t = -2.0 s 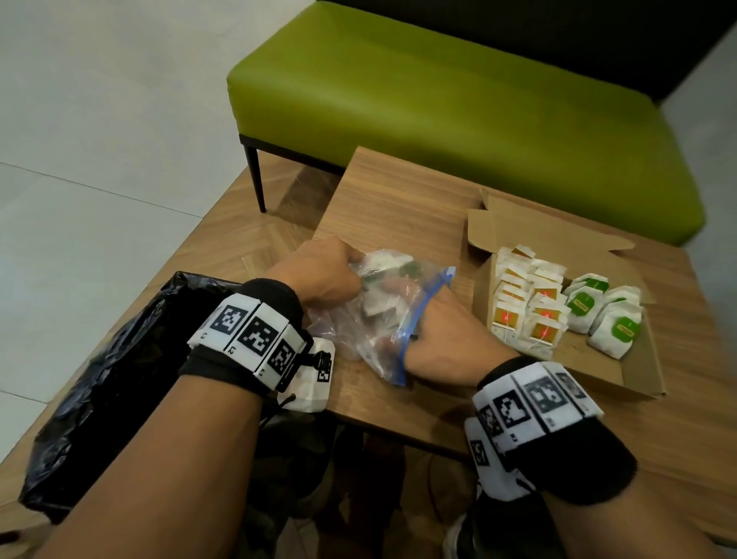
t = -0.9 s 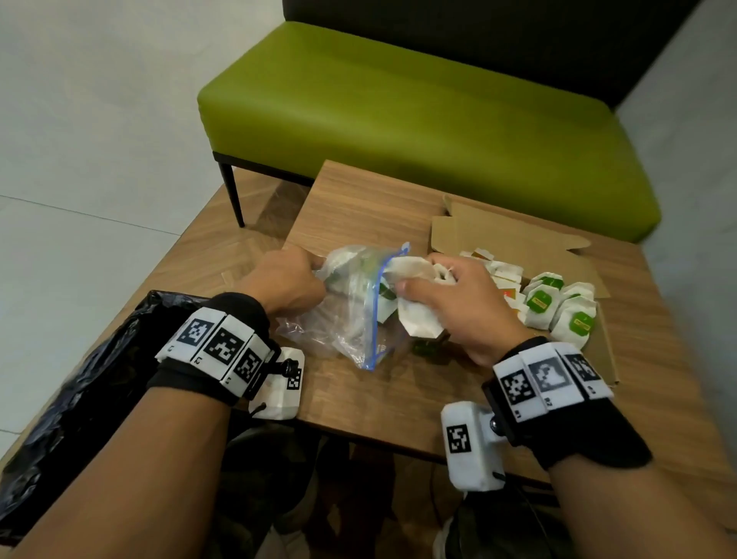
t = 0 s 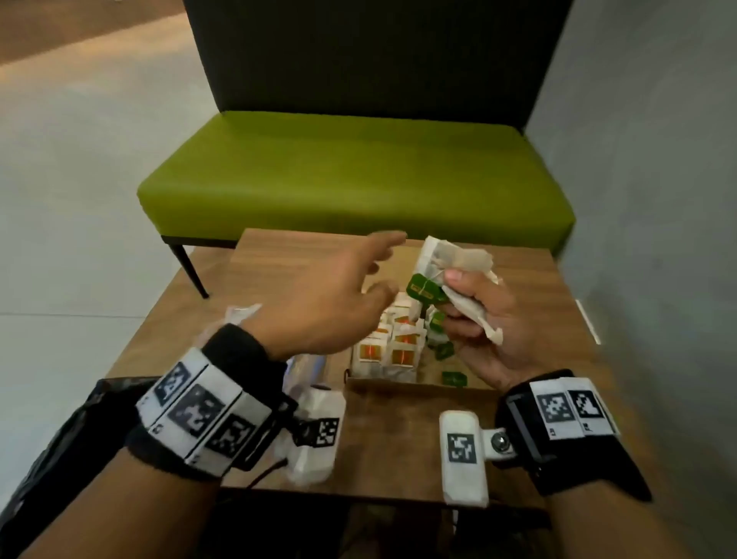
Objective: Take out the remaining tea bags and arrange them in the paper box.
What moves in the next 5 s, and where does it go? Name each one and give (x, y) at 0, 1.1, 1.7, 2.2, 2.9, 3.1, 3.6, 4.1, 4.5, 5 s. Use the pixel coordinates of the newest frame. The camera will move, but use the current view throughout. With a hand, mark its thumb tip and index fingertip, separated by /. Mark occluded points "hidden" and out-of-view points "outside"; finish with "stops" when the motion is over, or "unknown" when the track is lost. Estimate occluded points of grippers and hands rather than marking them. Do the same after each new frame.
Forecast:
bunch of white tea bags with green tags: (457, 280) (497, 302) (514, 326) (508, 328) (455, 348) (459, 346) (482, 325) stops
white tea bag with green tag: hidden (475, 281) (458, 251) (467, 267) (437, 245) (444, 268) (452, 306) (455, 294) (454, 292) (466, 299)
left hand: (399, 280)/(408, 232) (486, 288)/(480, 301) (448, 224)/(444, 259) (448, 259)/(463, 262) (420, 238)/(424, 235) (426, 258)/(437, 261) (446, 297)/(443, 308) (446, 288)/(445, 294) (451, 286)/(447, 276) (450, 287)/(465, 288)
right hand: (438, 273)/(448, 275) (525, 280)/(473, 270) (514, 292)/(500, 290) (497, 284)/(493, 281) (426, 316)/(420, 317) (435, 309)/(428, 301) (461, 290)/(459, 280) (461, 288)/(459, 284) (470, 285)/(471, 287) (465, 288)/(465, 286)

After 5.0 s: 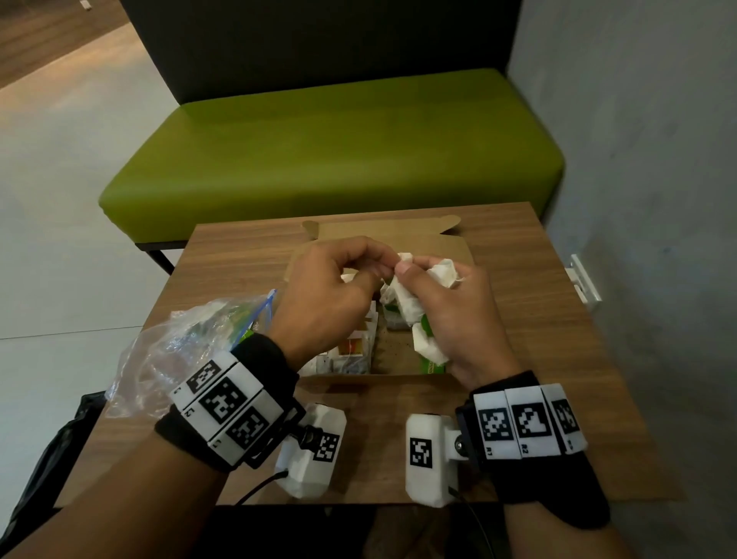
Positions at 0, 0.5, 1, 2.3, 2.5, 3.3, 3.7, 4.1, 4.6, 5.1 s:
bunch of white tea bags with green tags: (428, 304) (439, 304) (459, 302) (454, 305) (456, 304) (412, 282) (428, 262) (428, 255) stops
white tea bag with green tag: (391, 277) (394, 271) (400, 324) stops
white tea bag with green tag: hidden hidden hidden (394, 246) (399, 241) (376, 279) (366, 296) (368, 276) stops
left hand: (380, 265)/(397, 263) (402, 265)/(386, 272) (405, 313)/(393, 316) (382, 225)/(389, 228) (386, 217)/(394, 226) (372, 254)/(382, 255) (371, 263)/(375, 275) (364, 250)/(365, 255) (364, 256)/(366, 248) (371, 251)/(373, 261)
right hand: (399, 263)/(399, 261) (409, 258)/(396, 269) (448, 252)/(431, 267) (435, 286)/(446, 264) (425, 275)/(419, 252) (369, 278)/(369, 285) (389, 254)/(384, 249) (383, 244)/(379, 247) (396, 247)/(402, 239) (393, 248)/(398, 244)

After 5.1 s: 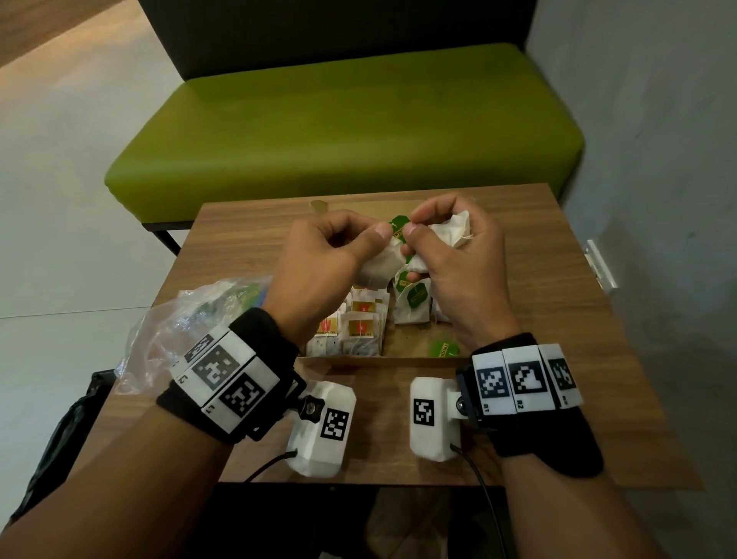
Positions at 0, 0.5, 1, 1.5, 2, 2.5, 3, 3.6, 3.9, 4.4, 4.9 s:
bunch of white tea bags with green tags: (449, 234) (446, 236) (452, 235) (454, 237) (456, 244) (439, 249) (462, 251) (489, 288) (497, 282) (479, 282) (477, 281)
white tea bag with green tag: (382, 262) (382, 259) (399, 265) (398, 263) (392, 257) (395, 251) (442, 266) (464, 321) (461, 315) (464, 323) (460, 323)
white tea bag with green tag: hidden hidden (413, 342) (413, 342) (413, 342) (413, 342) (413, 342) (413, 342) (413, 342) (423, 342) (429, 302)
left hand: (385, 228)/(387, 239) (375, 230)/(381, 222) (386, 241)/(387, 220) (387, 242)/(379, 210) (374, 229)/(371, 208) (371, 217)/(379, 201) (413, 237)/(422, 238) (451, 298)/(447, 301) (445, 287)/(442, 292) (424, 343)/(443, 336) (424, 341)/(438, 343)
right hand: (408, 227)/(415, 221) (412, 226)/(399, 215) (415, 228)/(408, 221) (415, 228)/(406, 219) (418, 232)/(408, 228) (405, 241)/(396, 259) (425, 236)/(418, 255) (461, 302)/(453, 292) (467, 289)/(467, 281) (450, 291)/(452, 287) (447, 288)/(448, 283)

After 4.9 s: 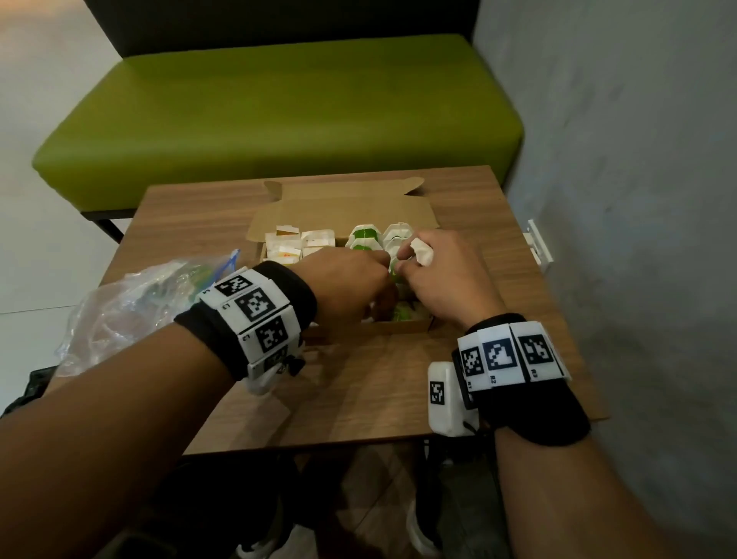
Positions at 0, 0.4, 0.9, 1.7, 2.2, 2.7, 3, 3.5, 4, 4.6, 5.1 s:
bunch of white tea bags with green tags: (421, 251) (426, 229) (421, 226) (395, 244) (396, 234) (411, 217) (416, 218) (416, 217) (412, 229) (406, 259) (366, 296)
white tea bag with green tag: (377, 271) (380, 233) (370, 236) (351, 185) (349, 223) (358, 254) (356, 239) (355, 226) (359, 235) (364, 296) (355, 284)
left hand: (375, 309)/(389, 312) (376, 223)/(378, 220) (379, 221)/(386, 209) (338, 167)/(342, 178) (362, 214)/(365, 221) (366, 242)/(363, 255) (362, 232)/(362, 235) (363, 219)/(358, 228) (363, 224)/(387, 199) (373, 285)/(364, 278) (358, 261)/(365, 260)
right hand: (395, 259)/(396, 254) (386, 233)/(376, 228) (377, 221)/(379, 237) (358, 241)/(357, 256) (354, 234)/(352, 243) (375, 218)/(372, 212) (373, 216)/(366, 213) (374, 209)/(365, 210) (377, 222)/(369, 214) (378, 267)/(374, 283) (364, 305)/(371, 313)

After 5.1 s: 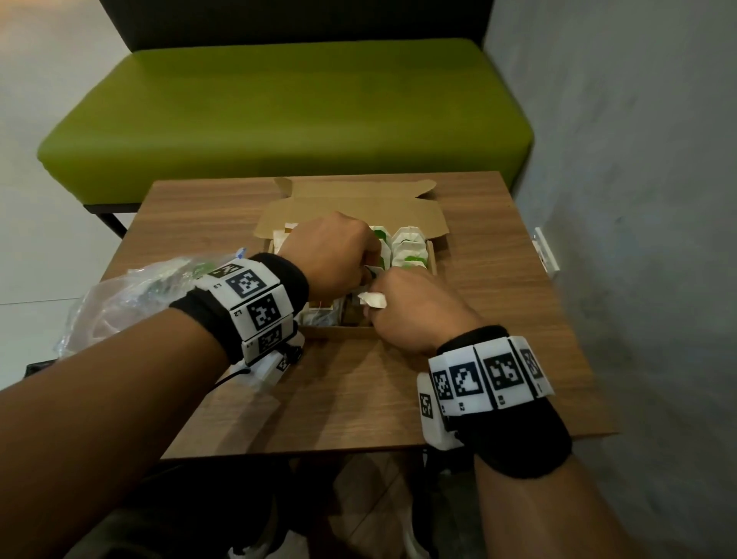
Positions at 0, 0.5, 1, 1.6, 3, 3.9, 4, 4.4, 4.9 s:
bunch of white tea bags with green tags: (373, 300) (404, 267) (408, 247) (422, 243) (418, 247) (409, 269) (413, 265) (431, 251) (416, 269)
white tea bag with green tag: hidden hidden (387, 223) (372, 222) (359, 216) (371, 295) (371, 297) (372, 292) (375, 306)
left hand: (365, 264)/(373, 263) (377, 214)/(380, 209) (389, 218)/(380, 228) (364, 225)/(368, 207) (356, 188)/(361, 208) (377, 273)/(370, 279) (379, 275)/(373, 280) (378, 269)/(369, 263) (365, 277)/(371, 280)
right hand: (370, 310)/(378, 317) (397, 191)/(378, 230) (423, 189)/(370, 221) (384, 228)/(388, 231) (385, 235)/(384, 245) (384, 257)/(381, 269) (392, 245)/(388, 264) (421, 216)/(404, 238) (391, 271)/(389, 270)

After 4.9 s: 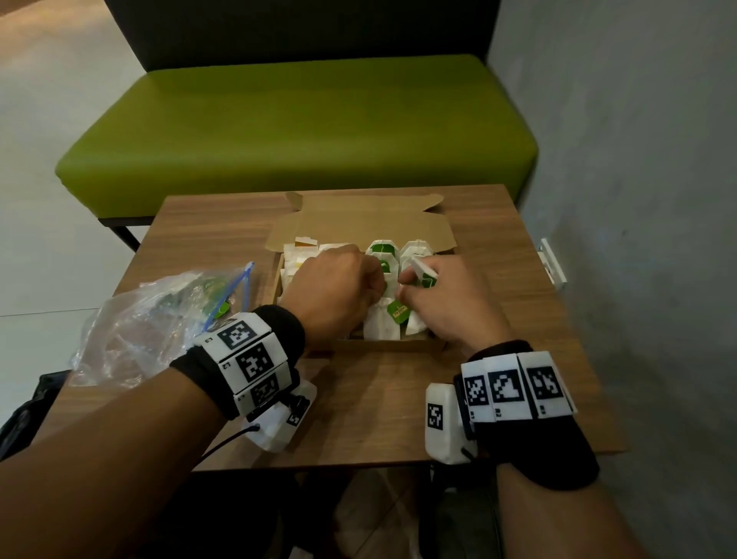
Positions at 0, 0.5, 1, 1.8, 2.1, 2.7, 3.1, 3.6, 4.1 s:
bunch of white tea bags with green tags: (421, 282) (423, 282) (418, 293) (414, 295) (410, 291) (423, 265) (430, 250) (442, 270) (470, 268)
white tea bag with green tag: (381, 319) (383, 318) (382, 310) stops
white tea bag with green tag: hidden hidden hidden hidden hidden hidden (407, 278) (396, 247) (377, 244)
left hand: (371, 290)/(377, 293) (380, 292)/(380, 290) (383, 285)/(377, 285) (380, 281)/(380, 281) (377, 273)/(375, 277) (387, 246)/(373, 250) (417, 267)/(405, 259) (389, 235)/(382, 223) (355, 226)/(359, 237)
right hand: (397, 285)/(395, 283) (400, 284)/(397, 280) (396, 292)/(398, 301) (390, 287)/(402, 308) (383, 289)/(395, 297) (416, 223)/(400, 257) (414, 245)/(400, 237) (400, 253)/(403, 244) (435, 243)/(438, 250)

